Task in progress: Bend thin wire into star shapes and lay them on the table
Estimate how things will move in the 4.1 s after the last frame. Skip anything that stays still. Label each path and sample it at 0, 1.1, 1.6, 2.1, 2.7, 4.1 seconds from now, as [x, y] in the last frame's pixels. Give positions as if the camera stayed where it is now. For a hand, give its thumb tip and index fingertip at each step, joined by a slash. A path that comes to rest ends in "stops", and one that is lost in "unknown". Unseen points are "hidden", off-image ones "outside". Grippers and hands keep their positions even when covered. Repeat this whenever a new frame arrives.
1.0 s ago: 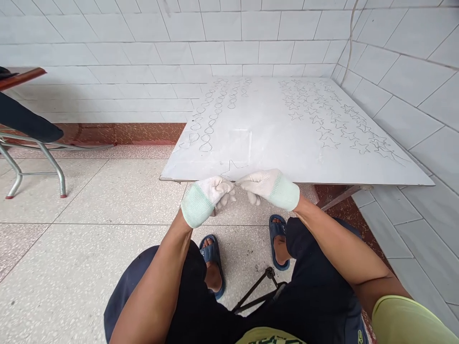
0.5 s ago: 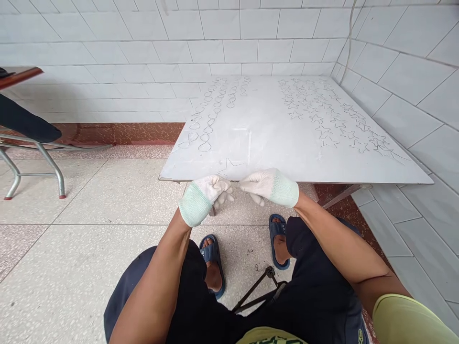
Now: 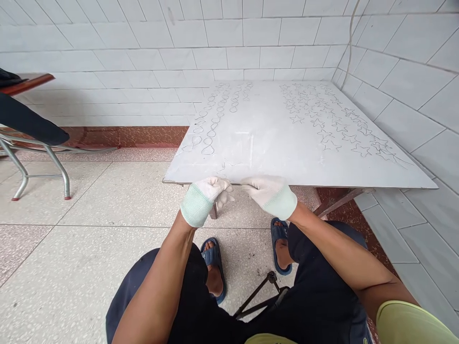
thin wire star: [232, 178] [236, 191] [230, 178] [231, 174] [230, 177] [227, 178]
left hand: [234, 182]/[228, 193] [237, 202]/[230, 212] [234, 192]/[229, 201] unknown
right hand: [241, 185]/[232, 188] [246, 202]/[243, 211] [248, 189]/[243, 195] [250, 183]/[250, 196] [243, 189]/[246, 194] [240, 191]/[251, 192]

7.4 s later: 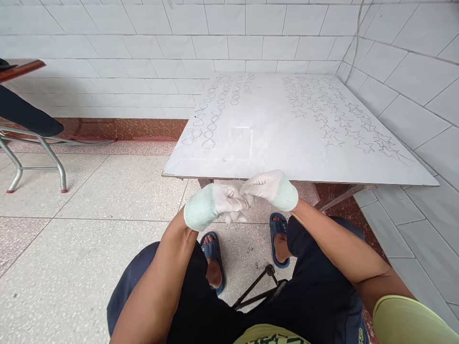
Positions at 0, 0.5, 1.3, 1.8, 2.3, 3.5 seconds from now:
thin wire star: [237, 185] [231, 174] [237, 166] [237, 166] [243, 165] [229, 165]
left hand: [245, 210]/[239, 212] [244, 194]/[238, 202] [237, 173]/[238, 178] [234, 170]/[238, 179] [239, 171]/[241, 187] [213, 156]/[228, 179]
right hand: [240, 189]/[242, 198] [245, 175]/[238, 177] [253, 165]/[249, 170] [242, 173]/[242, 165] [246, 161]/[247, 176] [236, 158]/[236, 173]

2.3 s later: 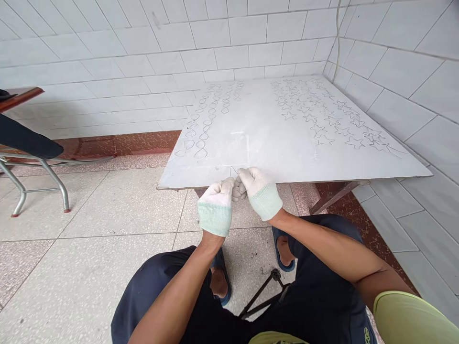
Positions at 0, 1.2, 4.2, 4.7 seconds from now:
thin wire star: [235, 173] [221, 174] [299, 132] [298, 129]
left hand: [231, 179]/[234, 194] [203, 167]/[220, 188] [286, 224]/[275, 234] unknown
right hand: [236, 168]/[239, 183] [226, 167]/[228, 181] [299, 124]/[305, 120] [265, 128]/[266, 134]

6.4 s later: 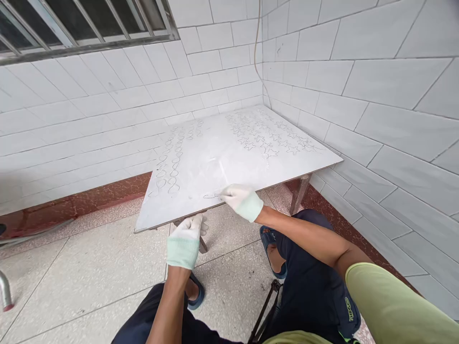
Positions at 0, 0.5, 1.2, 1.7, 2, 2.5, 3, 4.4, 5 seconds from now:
thin looped wire: [212, 196] [196, 203] [194, 214] [190, 222] [196, 215] [209, 221] [201, 217] stops
left hand: [201, 211]/[203, 221] [187, 208]/[190, 205] [188, 216]/[193, 217] [161, 220]/[165, 220] [175, 218]/[178, 216] [212, 227]/[215, 220] [195, 225]/[197, 216] [193, 225]/[197, 218] [190, 226]/[193, 218]
right hand: [222, 194]/[221, 199] [205, 199]/[207, 203] [207, 205]/[211, 211] [208, 219]/[215, 223] [210, 211]/[222, 218] [206, 224]/[219, 227] [208, 217]/[210, 218] [218, 212]/[211, 206] [215, 215]/[209, 212]

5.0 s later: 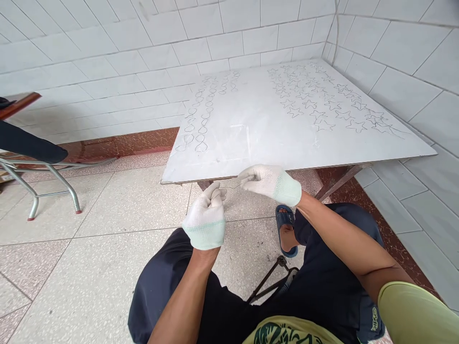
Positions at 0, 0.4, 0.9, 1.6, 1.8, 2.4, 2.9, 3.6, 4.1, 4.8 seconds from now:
thin looped wire: [232, 185] [233, 188] [230, 190] [235, 196] [236, 205] [233, 214] [234, 223] [246, 219] [264, 211] [249, 204]
left hand: [214, 191]/[217, 183] [221, 192]/[224, 183] [223, 191]/[227, 183] [224, 193]/[228, 185] [226, 195]/[229, 187] [229, 196]/[230, 188] [229, 198]/[233, 191] [235, 201]/[243, 204] [235, 202]/[242, 210] [242, 204]/[244, 209]
right hand: [242, 186]/[236, 180] [237, 184]/[240, 191] [235, 191]/[232, 184] [237, 186]/[237, 191] [240, 188]/[240, 196] [240, 190]/[240, 202] [241, 192]/[243, 206] [244, 194]/[250, 206] [245, 192]/[249, 204] [242, 194]/[246, 205]

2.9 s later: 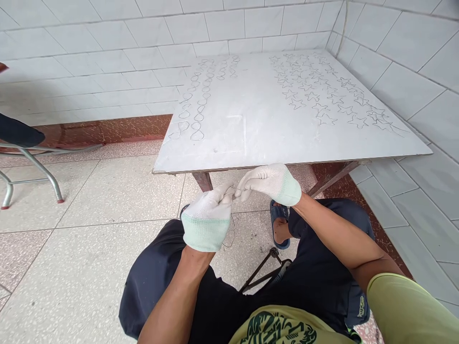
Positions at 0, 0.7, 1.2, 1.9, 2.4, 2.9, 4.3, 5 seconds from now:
thin looped wire: [232, 216] [245, 212] [263, 205] [247, 197] [233, 195] [234, 198] [231, 193] [231, 188]
left hand: [227, 190]/[231, 183] [233, 193]/[241, 197] [233, 195]/[240, 203] [241, 197]/[242, 202] [232, 184]/[236, 193] [235, 192]/[228, 198] [221, 183]/[227, 192] [235, 189]/[229, 193]
right hand: [241, 184]/[243, 199] [244, 186]/[250, 199] [245, 185]/[249, 197] [240, 187]/[244, 198] [227, 201]/[240, 194] [231, 204]/[244, 200] [236, 196]/[253, 193] [236, 190]/[247, 192]

